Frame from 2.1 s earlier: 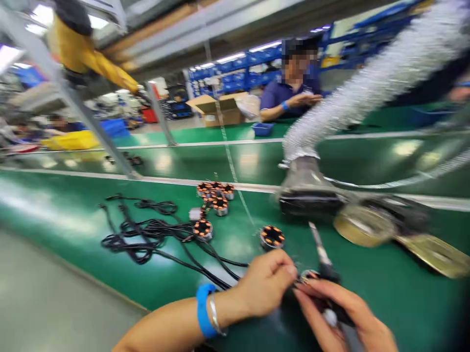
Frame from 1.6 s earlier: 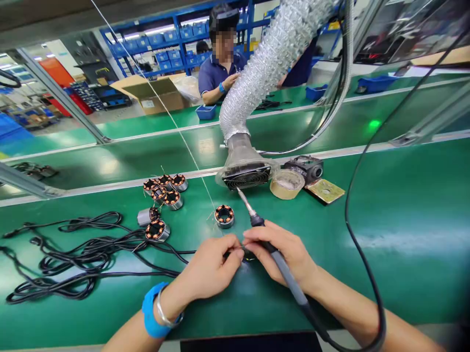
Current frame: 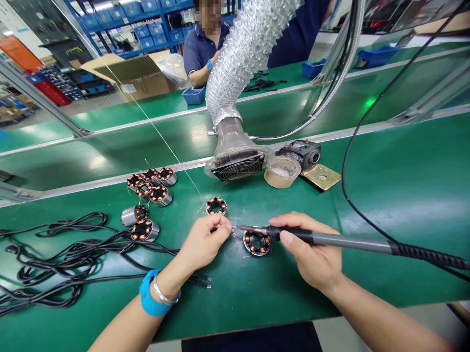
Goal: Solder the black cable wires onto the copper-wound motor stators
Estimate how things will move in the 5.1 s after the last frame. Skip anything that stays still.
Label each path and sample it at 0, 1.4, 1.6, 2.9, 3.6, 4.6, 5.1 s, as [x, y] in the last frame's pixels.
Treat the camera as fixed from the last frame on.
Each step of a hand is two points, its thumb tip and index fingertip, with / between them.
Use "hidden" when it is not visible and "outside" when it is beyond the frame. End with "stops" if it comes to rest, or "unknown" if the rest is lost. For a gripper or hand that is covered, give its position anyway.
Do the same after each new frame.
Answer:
soldering iron: [330, 240] [331, 275] [313, 265] [270, 252] [342, 261] [336, 273] [346, 285]
black cable: [147, 246] [148, 245] [148, 247] [152, 248] [153, 247] [157, 247] [157, 245]
thin silver solder wire: [151, 121] [150, 121] [149, 122] [132, 124] [132, 123] [139, 127] [140, 126]
left hand: [230, 226]/[228, 235] [230, 226]/[228, 234] [232, 228]/[227, 239] [236, 234]/[224, 244] stops
right hand: [282, 231]/[273, 226] [285, 252]/[275, 237] [271, 238]/[265, 222] [249, 240]/[240, 229] [292, 241]/[282, 219] [291, 259]/[279, 248] [299, 269]/[286, 255]

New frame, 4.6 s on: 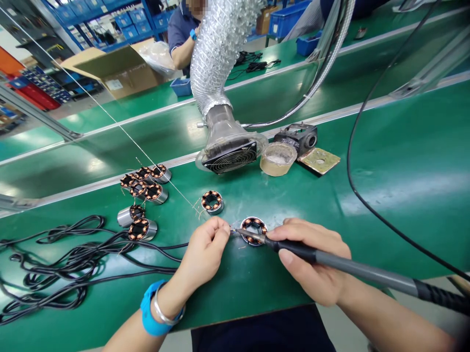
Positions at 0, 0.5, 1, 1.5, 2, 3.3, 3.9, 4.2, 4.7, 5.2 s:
soldering iron: [330, 260] [340, 272] [338, 270] [339, 271] [341, 271] [275, 267] [274, 268] [273, 265] [280, 256] [329, 278]
thin silver solder wire: [117, 124] [118, 123] [119, 124] [120, 124] [119, 124] [109, 124] [108, 120] [108, 122] stops
left hand: [229, 224]/[223, 239] [229, 225]/[223, 239] [228, 225]/[223, 239] [230, 225]/[225, 238] [229, 226]/[223, 239] [240, 243]/[232, 253] [240, 239]/[230, 251] [237, 235]/[229, 247] [236, 232]/[231, 246] [234, 229]/[231, 243]
right hand: [285, 249]/[271, 239] [293, 258]/[278, 245] [291, 257]/[278, 243] [291, 257]/[276, 246] [293, 258]/[279, 243] [251, 245]/[239, 246] [249, 246]/[241, 246] [249, 248]/[241, 239] [255, 239]/[245, 233] [282, 246]/[280, 225]

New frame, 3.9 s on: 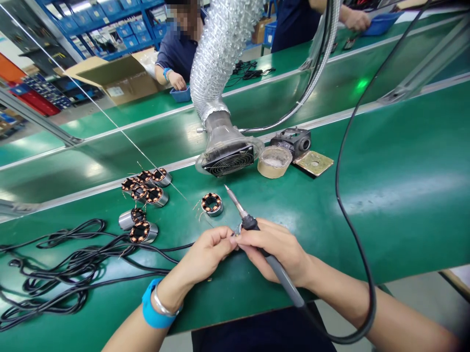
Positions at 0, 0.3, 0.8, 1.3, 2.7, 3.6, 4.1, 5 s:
soldering iron: [272, 261] [271, 259] [277, 250] [320, 266] [339, 287] [346, 282] [353, 200] [269, 243]
thin silver solder wire: [117, 127] [117, 129] [119, 132] [117, 131] [120, 135] [118, 130] [102, 119] [98, 121]
left hand: [240, 236]/[230, 249] [237, 233]/[229, 245] [236, 230]/[231, 244] [234, 228]/[231, 241] [236, 229]/[232, 245] [236, 230]/[232, 245] [236, 229]/[232, 244] [232, 235]/[229, 242]
right hand: [249, 242]/[241, 242] [249, 244]/[241, 236] [254, 236]/[244, 229] [279, 240]/[275, 220] [296, 270]/[282, 254] [301, 266]/[286, 251] [311, 184]/[308, 170] [247, 236]/[240, 233]

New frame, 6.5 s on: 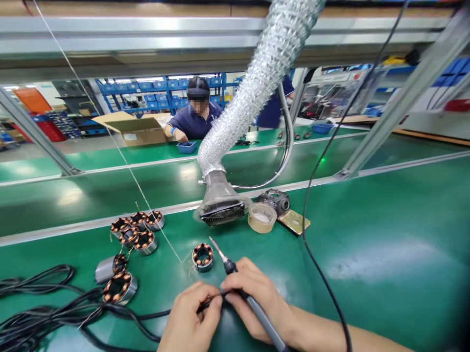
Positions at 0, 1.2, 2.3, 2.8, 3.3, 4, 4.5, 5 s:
soldering iron: [253, 305] [252, 281] [255, 295] [241, 274] [255, 295] [256, 305] [254, 301] [256, 306]
copper-wound motor stator: hidden [230, 302] outside stops
copper-wound motor stator: [203, 257] hidden [232, 286] [228, 278] [234, 289] stops
black cable: [136, 317] [121, 349] hidden hidden hidden outside stops
black cable: hidden hidden hidden hidden hidden [136, 322] [122, 322] [52, 348]
thin silver solder wire: [121, 156] [126, 168] [142, 169] [144, 184] [145, 200] [121, 173] [116, 173] [139, 163]
left hand: [220, 295]/[222, 308] [215, 297]/[218, 294] [216, 287]/[203, 303] unknown
right hand: [236, 295]/[226, 292] [238, 313]/[234, 285] [231, 314]/[230, 280] [230, 296]/[228, 278] [232, 318]/[232, 284] [233, 304]/[227, 282] [231, 304]/[226, 284] [234, 303]/[230, 284]

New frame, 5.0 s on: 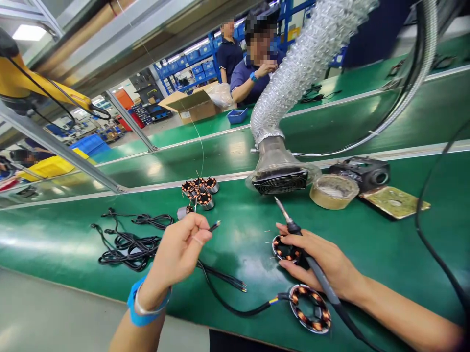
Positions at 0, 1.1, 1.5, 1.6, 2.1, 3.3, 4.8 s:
soldering iron: [314, 266] [304, 268] [295, 269] [293, 272] [304, 251] [354, 250] [340, 264]
copper-wound motor stator: [287, 248] hidden hidden hidden [280, 246] [280, 239] [280, 239]
black cable: [165, 242] hidden hidden hidden [194, 239] [195, 238] [198, 237]
thin silver solder wire: [197, 129] [197, 131] [201, 131] [201, 131] [189, 149] [197, 147] [198, 143]
left hand: [215, 234]/[213, 237] [263, 241]/[261, 243] [265, 242]/[262, 246] [266, 245]/[266, 252] [264, 240]/[259, 251] [258, 228]/[257, 237] [261, 227]/[256, 239]
right hand: [286, 258]/[284, 241] [279, 256]/[277, 244] [270, 259]/[268, 247] [267, 257]/[266, 250] [279, 239]/[271, 228] [309, 239]/[300, 230] [305, 251]/[288, 237]

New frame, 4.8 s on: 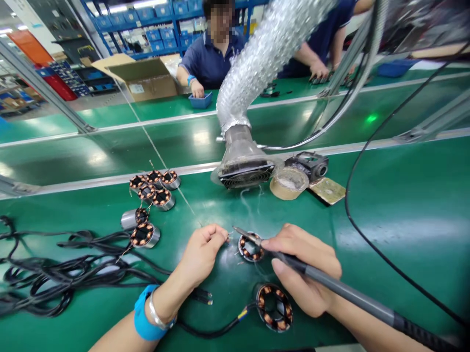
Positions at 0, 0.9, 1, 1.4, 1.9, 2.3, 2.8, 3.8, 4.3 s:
soldering iron: [317, 276] [261, 260] [260, 260] [264, 262] [278, 253] [271, 257] [268, 255] [344, 267] [332, 263]
copper-wound motor stator: [251, 247] [238, 249] [235, 253] [236, 249] [248, 251] [245, 249] [250, 249] [255, 249] [255, 249]
black cable: [147, 260] [138, 264] [139, 266] [140, 264] [142, 264] [143, 261] [150, 262] stops
thin silver solder wire: [142, 125] [116, 98] [122, 102] [133, 111] [139, 121] [137, 122] [136, 123] [139, 124] [144, 128]
right hand: [277, 261]/[262, 248] [238, 243]/[228, 241] [238, 244]/[227, 241] [242, 245]/[230, 240] [250, 244]/[239, 231] [239, 251]/[235, 234] [247, 239]/[237, 230] [293, 254]/[281, 240] [285, 254]/[279, 246]

